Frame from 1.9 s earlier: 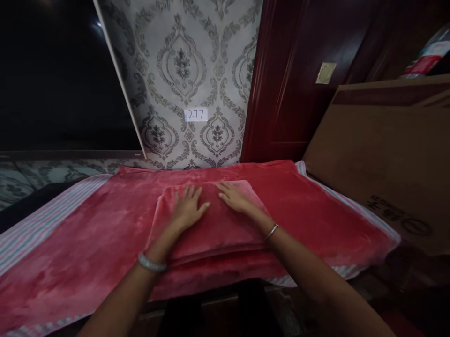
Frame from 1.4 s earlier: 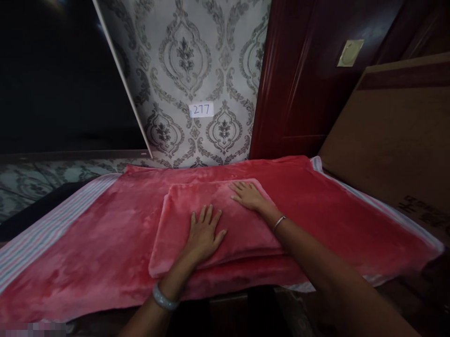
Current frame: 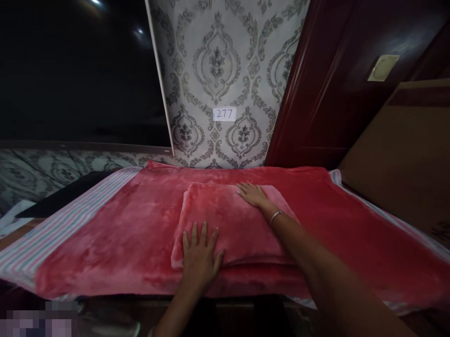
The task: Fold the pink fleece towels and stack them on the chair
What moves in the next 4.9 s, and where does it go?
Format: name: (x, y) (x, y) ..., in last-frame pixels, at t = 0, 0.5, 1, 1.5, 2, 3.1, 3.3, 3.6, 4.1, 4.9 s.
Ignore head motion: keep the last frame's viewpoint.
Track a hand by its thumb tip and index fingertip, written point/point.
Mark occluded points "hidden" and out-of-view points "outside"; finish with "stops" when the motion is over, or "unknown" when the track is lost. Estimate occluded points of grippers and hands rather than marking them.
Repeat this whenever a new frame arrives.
left hand: (218, 249)/(217, 229) (213, 242)/(212, 224) (210, 248)/(210, 231) (211, 249)/(210, 232) (211, 245)/(209, 229) (199, 220)/(199, 208) (217, 222)/(215, 206) (223, 229)/(223, 212) (221, 228)/(222, 212) (193, 223)/(191, 217)
right hand: (236, 193)/(236, 185) (229, 191)/(228, 183) (196, 208)/(190, 197) (202, 195)/(202, 188) (230, 212)/(226, 199) (227, 236)/(224, 217) (230, 230)/(227, 213) (266, 219)/(265, 206) (269, 218)/(271, 204) (289, 224)/(284, 222)

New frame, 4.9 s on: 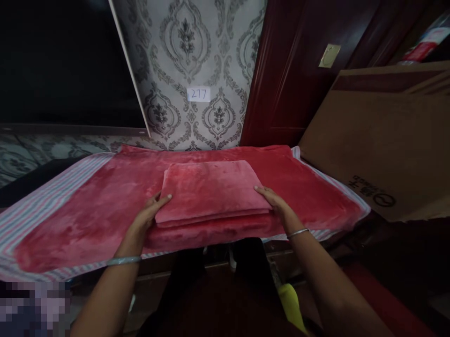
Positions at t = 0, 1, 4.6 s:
folded pink fleece towel: (212, 190) (224, 200) outside
left hand: (174, 194)/(172, 191) (188, 210)/(169, 196) outside
right hand: (254, 187)/(251, 187) (280, 199)/(274, 202) unknown

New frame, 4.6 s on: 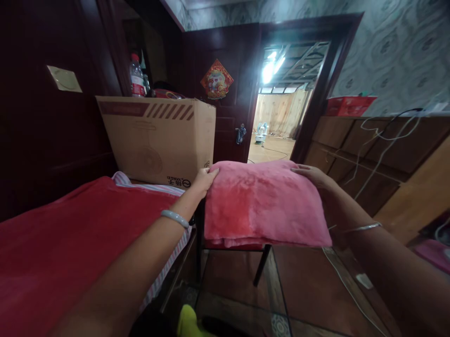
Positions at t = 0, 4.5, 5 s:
large pink fleece towel: (56, 253) hidden outside
right hand: (287, 169)/(286, 170) outside outside

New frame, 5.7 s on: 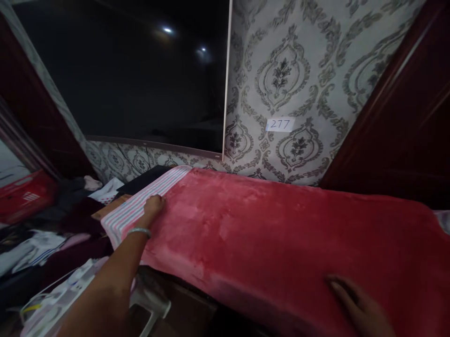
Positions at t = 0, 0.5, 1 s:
large pink fleece towel: (271, 239) (259, 229) (249, 220)

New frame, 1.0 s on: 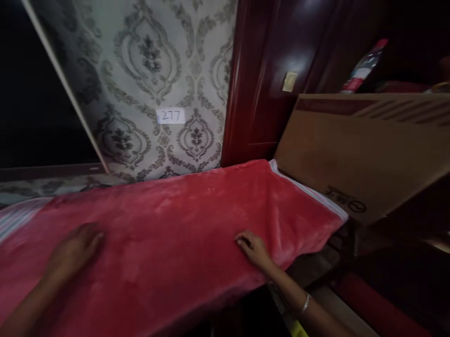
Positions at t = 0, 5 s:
large pink fleece towel: (169, 239) (188, 234)
left hand: (97, 234)/(96, 229) (37, 270)/(14, 266)

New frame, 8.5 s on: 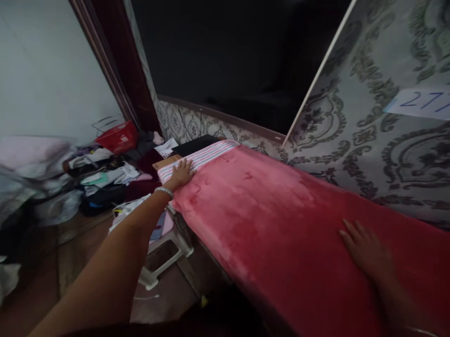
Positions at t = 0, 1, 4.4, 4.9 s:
large pink fleece towel: (309, 239) (309, 239) (309, 239) (327, 234)
left hand: (196, 170)/(194, 162) (244, 198)/(245, 184) unknown
right hand: (340, 231)/(340, 220) (308, 248)/(308, 230) outside unknown

